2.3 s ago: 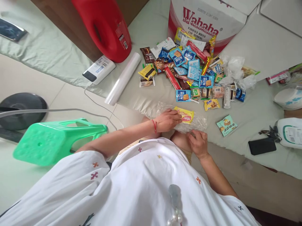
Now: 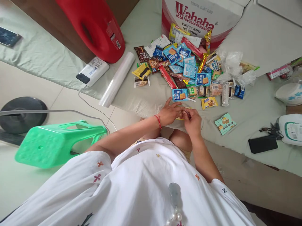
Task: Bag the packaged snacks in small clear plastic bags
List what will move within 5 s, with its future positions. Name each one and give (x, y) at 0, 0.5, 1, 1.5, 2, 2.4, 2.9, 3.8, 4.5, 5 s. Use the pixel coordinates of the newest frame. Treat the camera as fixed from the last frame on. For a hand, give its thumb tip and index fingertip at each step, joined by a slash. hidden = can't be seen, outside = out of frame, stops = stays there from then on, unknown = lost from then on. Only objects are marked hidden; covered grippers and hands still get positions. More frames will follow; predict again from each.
yellow snack packet: (180, 116) (179, 112) (182, 111) (181, 110) (181, 109) (185, 108) (182, 107) (181, 110) (183, 113) (185, 124)
clear plastic wrap sheet: (181, 115) (175, 114) (180, 113) (181, 112) (181, 109) (185, 108) (182, 107) (181, 110) (183, 113) (186, 124)
left hand: (177, 114)/(184, 117) (165, 115)/(164, 115) (180, 109)/(182, 109) (177, 111)/(182, 104) (173, 116)/(185, 110) (185, 110)/(186, 106) (186, 108)/(182, 103) (181, 101)/(187, 102) (187, 118)/(183, 113) (184, 125)/(191, 114)
right hand: (187, 111)/(185, 110) (175, 124)/(176, 113) (175, 126)/(176, 119) (181, 125)/(179, 114) (186, 121)/(181, 110) (191, 112)/(187, 104) (185, 113)/(185, 108) (184, 118)/(184, 119) (187, 118)/(188, 114) (195, 130)/(195, 126)

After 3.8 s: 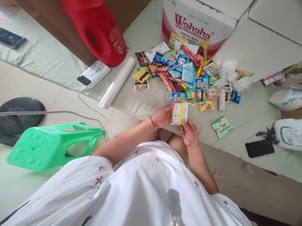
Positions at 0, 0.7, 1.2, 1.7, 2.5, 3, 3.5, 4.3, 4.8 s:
yellow snack packet: (179, 114) (181, 116) (183, 127) (207, 126) (266, 90) stops
clear plastic wrap sheet: (179, 114) (181, 116) (184, 127) (207, 126) (266, 90) stops
clear plastic wrap sheet: (229, 69) (229, 69) (229, 69) (229, 69) (229, 69) (229, 69) (229, 70) (231, 77) (190, 107)
left hand: (178, 105)/(184, 106) (184, 121)/(181, 116) (181, 128)/(188, 117) (182, 122)/(186, 114) (166, 111)/(167, 110) (159, 114)/(161, 119) (160, 116)/(162, 119) (171, 105)/(174, 107) (184, 110)/(178, 110)
right hand: (182, 121)/(182, 122) (185, 121)/(186, 117) (193, 133)/(193, 128) (209, 133)/(212, 130) (269, 91)/(266, 97) (240, 114)/(239, 115) (241, 65)/(240, 71) (220, 89)/(220, 87) (198, 110)/(201, 112)

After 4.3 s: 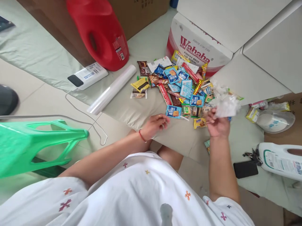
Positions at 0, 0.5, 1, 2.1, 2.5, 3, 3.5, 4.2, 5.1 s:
clear plastic wrap sheet: (226, 105) (186, 125) (184, 135) (183, 135) (180, 133) (181, 135) (182, 133) (174, 134) (167, 130)
left hand: (167, 120)/(169, 122) (180, 127)/(174, 126) (182, 127)/(177, 125) (180, 128)/(172, 128) (176, 126)/(171, 127) (177, 131)/(173, 130) (178, 131)/(174, 131) (164, 115)/(159, 118) (148, 119)/(146, 120)
right hand: (215, 112)/(216, 109) (193, 129)/(195, 130) (198, 132)/(198, 130) (195, 139)/(187, 129) (190, 132)/(192, 131) (187, 131)/(188, 131) (190, 131)/(191, 133) (199, 137)/(199, 137) (190, 136)/(192, 137)

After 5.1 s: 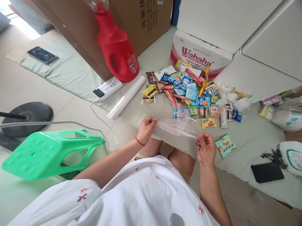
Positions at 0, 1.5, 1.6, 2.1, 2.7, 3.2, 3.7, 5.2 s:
clear plastic wrap sheet: (176, 131) (178, 137) (179, 138) (185, 141) (184, 139) (183, 137) (183, 137) (180, 137)
white snack packet: (192, 72) (192, 72) (192, 72) (192, 72) (192, 72) (187, 73) hidden (191, 88)
left hand: (157, 121)/(155, 123) (161, 121)/(157, 121) (160, 124)/(158, 119) (175, 126)/(178, 117) (167, 124)/(170, 114) (167, 124)/(169, 115) unknown
right hand: (198, 134)/(200, 136) (204, 129)/(204, 132) (204, 130)/(204, 133) (210, 131)/(211, 132) (210, 112)/(209, 113) (193, 77)/(194, 78) unknown

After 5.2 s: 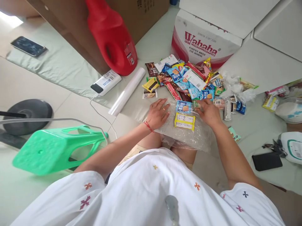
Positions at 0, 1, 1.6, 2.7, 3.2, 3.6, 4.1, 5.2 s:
clear plastic wrap sheet: (183, 131) (183, 132) (185, 133) (187, 133) (187, 133) (186, 133) (186, 130) (189, 122)
left hand: (170, 112)/(171, 104) (178, 109)/(180, 92) (164, 126)/(167, 128) (175, 125)/(178, 119) (175, 125)/(179, 120) (172, 129)/(178, 124) (169, 133)/(170, 132) (183, 122)/(186, 123)
right hand: (195, 109)/(195, 103) (202, 121)/(198, 119) (211, 135)/(207, 132) (201, 130)/(207, 120) (211, 124)/(209, 119) (196, 149)/(195, 142) (199, 142)/(195, 140) (196, 124)/(192, 119)

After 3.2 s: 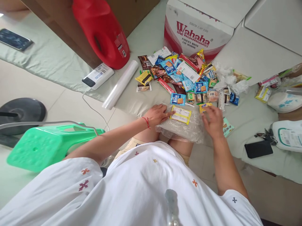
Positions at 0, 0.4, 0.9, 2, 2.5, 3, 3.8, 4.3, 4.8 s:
clear plastic wrap sheet: (182, 126) (181, 125) (180, 123) (183, 115) (190, 117) (175, 115) (177, 114) (178, 112) (183, 119)
left hand: (169, 118)/(173, 113) (166, 122)/(172, 117) (163, 125)/(165, 125) (177, 114)/(180, 115) (178, 116)/(180, 115) (173, 114)/(178, 114) (173, 121)/(178, 111) (178, 113)/(181, 108) (183, 116)/(181, 110)
right hand: (204, 115)/(203, 110) (190, 140)/(190, 133) (193, 132)/(189, 131) (189, 116)/(186, 111) (198, 119)/(199, 119) (173, 117)/(174, 110) (179, 121)/(177, 110) (181, 114)/(181, 107) (188, 118)/(184, 117)

